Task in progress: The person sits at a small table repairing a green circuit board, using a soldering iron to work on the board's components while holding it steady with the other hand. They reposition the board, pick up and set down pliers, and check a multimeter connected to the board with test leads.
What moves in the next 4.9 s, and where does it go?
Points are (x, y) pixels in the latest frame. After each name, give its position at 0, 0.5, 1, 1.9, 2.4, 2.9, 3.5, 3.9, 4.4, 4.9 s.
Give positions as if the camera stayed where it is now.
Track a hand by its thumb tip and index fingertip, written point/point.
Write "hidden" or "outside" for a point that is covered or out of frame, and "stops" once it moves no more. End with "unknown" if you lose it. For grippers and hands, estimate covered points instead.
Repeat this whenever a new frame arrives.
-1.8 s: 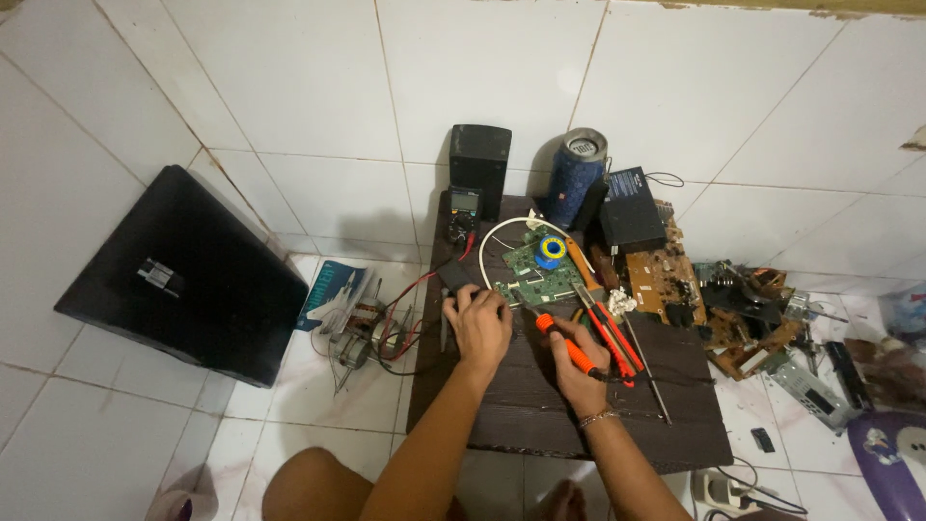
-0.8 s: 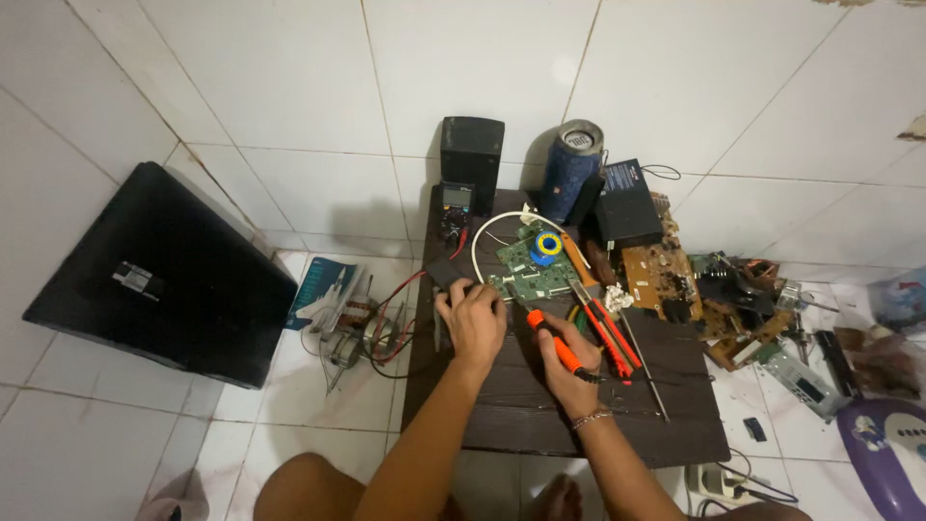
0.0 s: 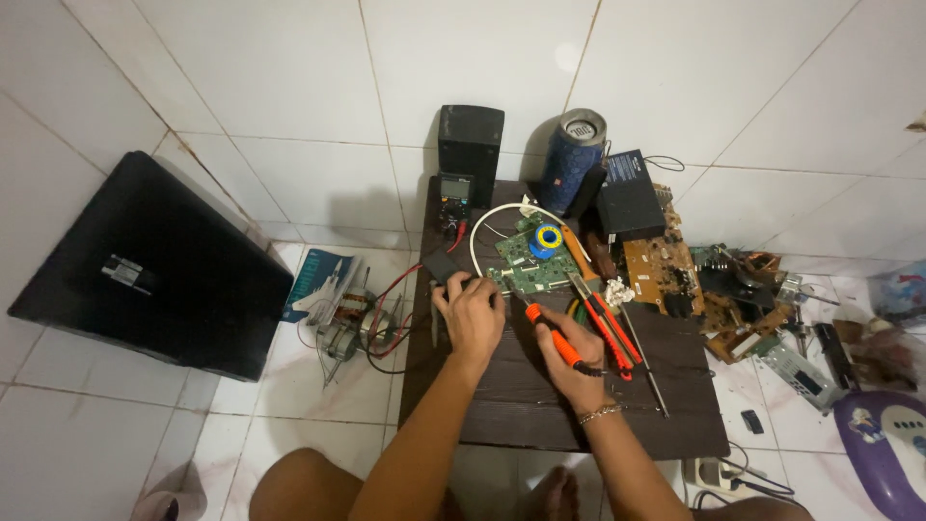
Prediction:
orange soldering iron: (553, 333) (561, 324) (564, 319) (568, 320) (595, 273) (585, 265) stops
right hand: (543, 327)/(543, 314) (545, 318)/(540, 301) (547, 315)/(541, 299) (552, 313)/(548, 299) (591, 264)/(584, 265) (584, 255)/(582, 261) stops

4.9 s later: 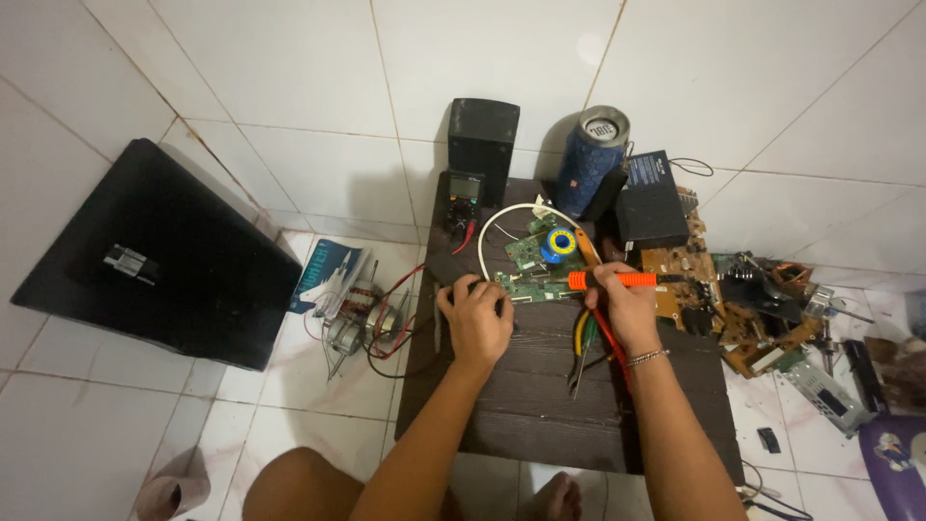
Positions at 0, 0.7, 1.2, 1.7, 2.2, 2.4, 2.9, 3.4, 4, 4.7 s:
orange soldering iron: (596, 281) (599, 279) (595, 280) (596, 280) (600, 277) (611, 269) outside (772, 406) (739, 396) (744, 418)
right hand: (597, 269)/(591, 277) (598, 269)/(593, 277) (595, 269)/(591, 277) (595, 268)/(590, 277) (603, 265)/(599, 269) (617, 261)/(612, 260) outside (798, 396)/(786, 408) (753, 394)/(747, 405) (834, 379)/(821, 376)

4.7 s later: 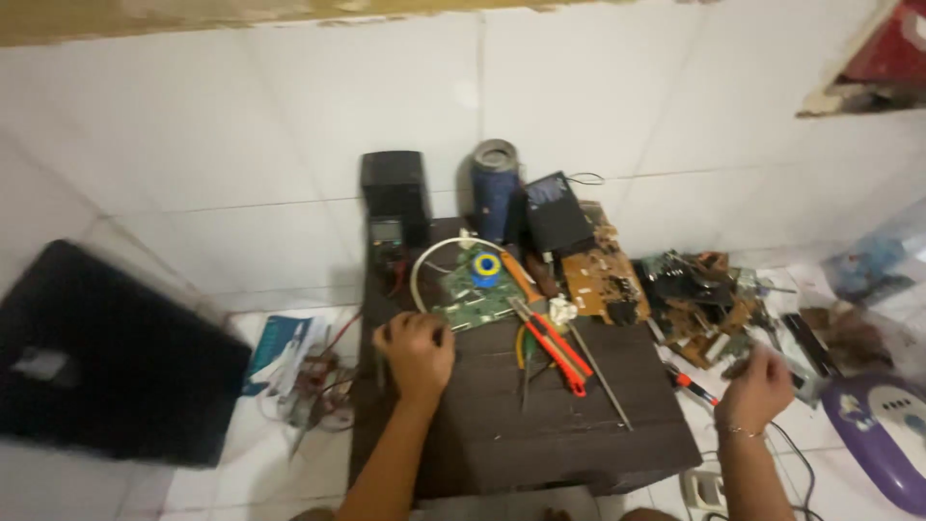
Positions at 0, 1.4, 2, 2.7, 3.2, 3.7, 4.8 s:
blue and yellow solder spool: (486, 269) (486, 269) (493, 277) (482, 290) (470, 305) stops
right hand: (752, 347)/(740, 347) (464, 321)/(468, 303) (513, 275)/(514, 266) (469, 273)/(475, 270) (440, 268)/(462, 265) (466, 286)/(462, 253) (471, 276)/(465, 243)

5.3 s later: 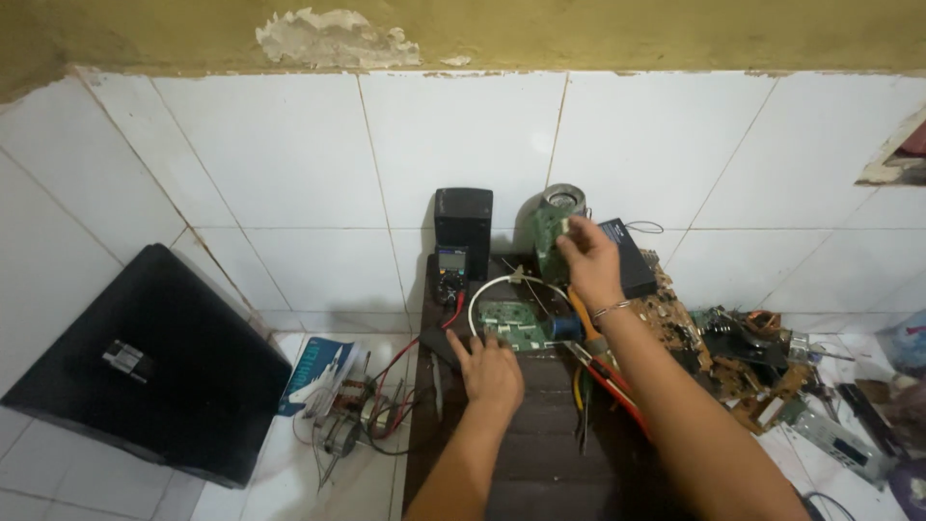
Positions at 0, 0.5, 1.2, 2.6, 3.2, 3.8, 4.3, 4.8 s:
green circuit board: (550, 242) (555, 333) (531, 371) (528, 368) (523, 322) (517, 321) (519, 316) (526, 317)
green circuit board with white connectors: (517, 327) (517, 327) (517, 327) (517, 327) (514, 348) stops
left hand: (507, 356)/(503, 353) (506, 385)/(487, 346) (494, 342)/(491, 349) (497, 354)/(491, 363) (491, 340)/(485, 345) (484, 338)/(478, 347) (483, 336)/(476, 336) (492, 317)/(485, 311)
right hand: (557, 244)/(561, 223) (561, 330)/(557, 318) (530, 365)/(521, 354) (537, 400)/(533, 358) (544, 334)/(535, 308) (524, 327)/(515, 309) (556, 326)/(550, 313) (508, 342)/(508, 337)

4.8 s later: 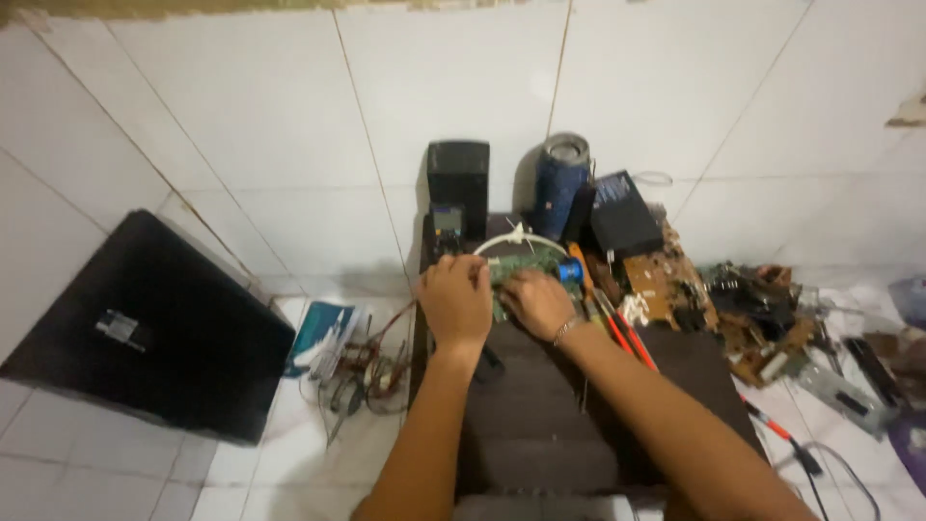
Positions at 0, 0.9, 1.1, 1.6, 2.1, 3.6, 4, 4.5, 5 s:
green circuit board: (514, 268) (494, 256) (512, 266) (505, 264) (520, 265) (512, 268) stops
green circuit board with white connectors: (509, 304) (540, 296) (540, 296) (540, 296) (540, 296) hidden hidden hidden hidden
orange utility knife: (625, 329) (625, 329) (625, 329) (625, 329) (627, 327) (648, 299) (643, 293) (633, 286) (635, 290)
left hand: (487, 271)/(480, 264) (462, 253)/(455, 238) (485, 254)/(476, 235) (507, 268)/(496, 258) (518, 271)/(508, 258) (537, 269)/(515, 268) (533, 271)/(524, 269) stops
right hand: (505, 296)/(505, 291) (505, 257)/(507, 235) (528, 211)/(533, 202) (577, 246)/(593, 233) (615, 322)/(621, 310) (552, 271)/(543, 258) (548, 270)/(539, 262) stops

